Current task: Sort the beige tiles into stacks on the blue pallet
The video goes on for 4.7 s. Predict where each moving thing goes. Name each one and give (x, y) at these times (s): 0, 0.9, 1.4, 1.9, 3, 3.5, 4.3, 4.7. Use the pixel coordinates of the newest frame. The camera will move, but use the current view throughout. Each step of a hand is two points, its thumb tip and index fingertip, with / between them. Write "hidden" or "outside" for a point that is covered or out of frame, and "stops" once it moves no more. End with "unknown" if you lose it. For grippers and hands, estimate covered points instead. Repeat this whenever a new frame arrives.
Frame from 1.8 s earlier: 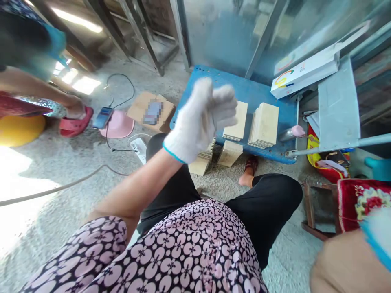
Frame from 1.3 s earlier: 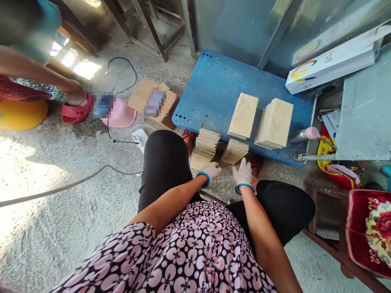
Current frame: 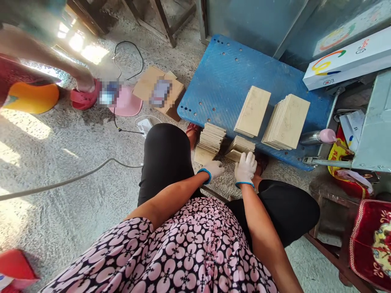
beige rectangular tile: (236, 154) (242, 168) (244, 142) (256, 113) (255, 108) (256, 109) (255, 105) (251, 105)
left hand: (223, 170)/(222, 168) (236, 161)/(235, 163) (237, 130)/(239, 135) (250, 115)/(250, 114) (245, 110)/(242, 100) (242, 129)/(240, 118) (240, 124)/(240, 113) (232, 125)/(233, 110)
right hand: (238, 163)/(243, 155) (259, 163)/(262, 169) (269, 132)/(257, 134) (264, 116)/(260, 116) (267, 113)/(264, 117) (257, 118)/(255, 123) (259, 132)/(258, 137) (244, 158)/(247, 149)

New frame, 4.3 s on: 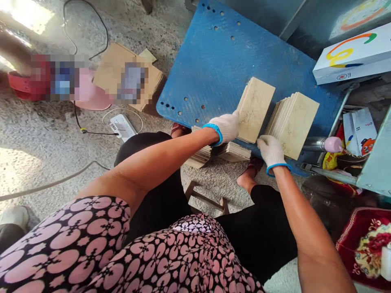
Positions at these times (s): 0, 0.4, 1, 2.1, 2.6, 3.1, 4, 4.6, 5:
beige rectangular tile: (234, 155) (234, 155) (232, 157) (256, 153) (246, 124) (260, 113) (256, 109) stops
left hand: (235, 133)/(236, 117) (225, 134)/(227, 113) (225, 135)/(228, 115) (251, 151)/(250, 155) (242, 116)/(246, 117) unknown
right hand: (257, 140)/(256, 145) (238, 167)/(242, 156) (236, 171)/(238, 162) (293, 147)/(295, 142) (255, 130)/(250, 132) (271, 117)/(265, 118) (263, 114)/(258, 115) (262, 119)/(259, 120) (265, 127)/(262, 128)

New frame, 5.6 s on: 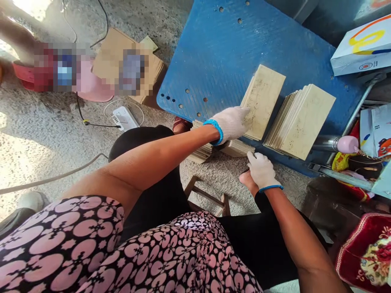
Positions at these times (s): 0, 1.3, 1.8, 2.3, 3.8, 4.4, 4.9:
beige rectangular tile: (235, 151) (264, 144) (255, 118) (270, 106) (264, 98) stops
left hand: (247, 127)/(248, 110) (256, 145)/(255, 144) (252, 110)/(252, 114) (258, 113)/(258, 107) (251, 122)/(252, 111) (252, 124)/(250, 111) (243, 125)/(245, 107)

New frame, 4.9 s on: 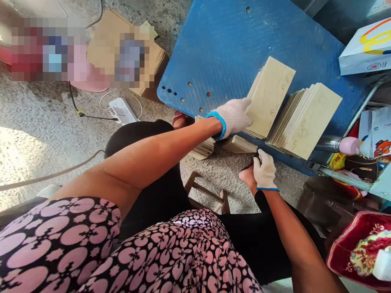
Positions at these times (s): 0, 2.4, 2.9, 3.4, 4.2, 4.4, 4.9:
beige rectangular tile: (237, 146) (275, 99) (273, 97) stops
left hand: (249, 123)/(251, 105) (261, 99)/(260, 97) (263, 112)/(259, 98) (260, 114)/(258, 95) (259, 120)/(258, 108) (258, 119)/(258, 108) (255, 119)/(257, 102)
right hand: (256, 158)/(256, 151) (289, 96)/(282, 96) (284, 95)/(281, 90) (276, 99)/(275, 99) (274, 125)/(274, 123) (269, 124)/(264, 123) (268, 144)/(268, 140)

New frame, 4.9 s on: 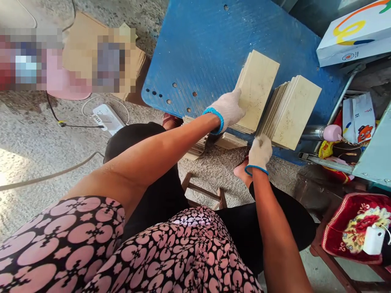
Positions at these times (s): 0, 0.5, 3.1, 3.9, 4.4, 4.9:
beige rectangular tile: (227, 143) (227, 143) (256, 94) (253, 96) stops
right hand: (257, 138)/(257, 134) (242, 146)/(244, 142) (264, 106)/(263, 115) unknown

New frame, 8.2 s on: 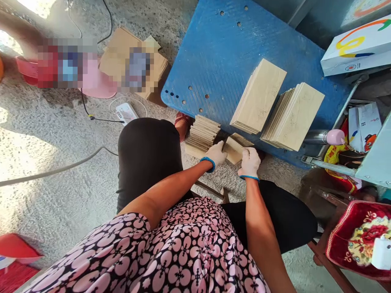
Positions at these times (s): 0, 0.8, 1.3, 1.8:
beige rectangular tile: (235, 151) (260, 122) (267, 98) (262, 97)
left hand: (226, 154)/(222, 141) (244, 120)/(246, 120) (256, 96)/(255, 101) (250, 90)/(248, 88)
right hand: (245, 149)/(243, 151) (280, 117)/(274, 128) (278, 104)/(276, 112) (271, 103)/(268, 109)

